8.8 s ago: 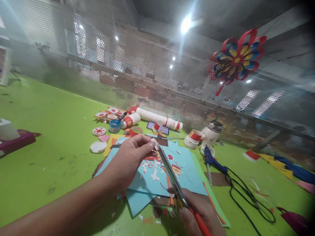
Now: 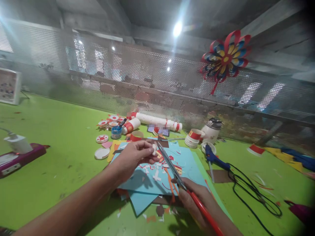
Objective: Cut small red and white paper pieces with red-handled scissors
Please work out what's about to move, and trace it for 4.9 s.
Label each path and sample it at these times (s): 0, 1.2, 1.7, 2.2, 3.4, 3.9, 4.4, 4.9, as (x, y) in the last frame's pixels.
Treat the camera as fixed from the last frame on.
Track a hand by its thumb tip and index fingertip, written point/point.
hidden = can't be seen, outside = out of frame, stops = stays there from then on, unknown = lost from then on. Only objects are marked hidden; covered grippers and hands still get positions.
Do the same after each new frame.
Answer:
red-handled scissors: (184, 187) (189, 184) (186, 183) (187, 182) (188, 183) (188, 183) (186, 181) (184, 173)
small white paper cutout: (155, 150) (143, 155) hidden hidden hidden hidden hidden hidden
small white paper strip: hidden hidden hidden hidden hidden (158, 174) (160, 171) (171, 181)
left hand: (158, 149)/(154, 152) (145, 158)/(144, 156) (140, 156)/(143, 156) (143, 151)/(144, 153) (158, 177)/(155, 183) (157, 172)/(157, 174) (161, 170)/(161, 172) (167, 182)/(170, 181)
right hand: (179, 190)/(171, 186) (180, 182)/(184, 195) (179, 184)/(176, 189) (179, 183)/(175, 185) (179, 182)/(178, 189) (178, 181)/(178, 187) (178, 182)/(176, 180) (176, 185)/(172, 184)

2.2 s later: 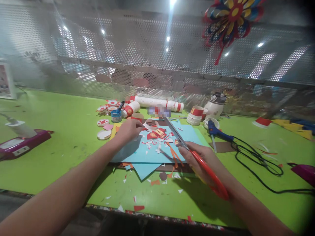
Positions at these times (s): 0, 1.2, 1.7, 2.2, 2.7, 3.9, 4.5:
red-handled scissors: (187, 148) (188, 149) (188, 149) (186, 149) (183, 139) (188, 134) (178, 147)
small white paper strip: hidden hidden (159, 147) (161, 143) (170, 147) (169, 134) (145, 114)
left hand: (143, 129)/(145, 131) (159, 150)/(157, 155) (158, 145)/(158, 147) (162, 142)/(161, 145) (166, 148)/(169, 147) (168, 133)/(171, 135) (146, 112)/(144, 114)
right hand: (179, 149)/(176, 153) (179, 148)/(179, 156) (178, 148)/(178, 155) (177, 149)/(176, 150) (175, 150)/(171, 150) (172, 138)/(174, 129) (169, 148)/(168, 150)

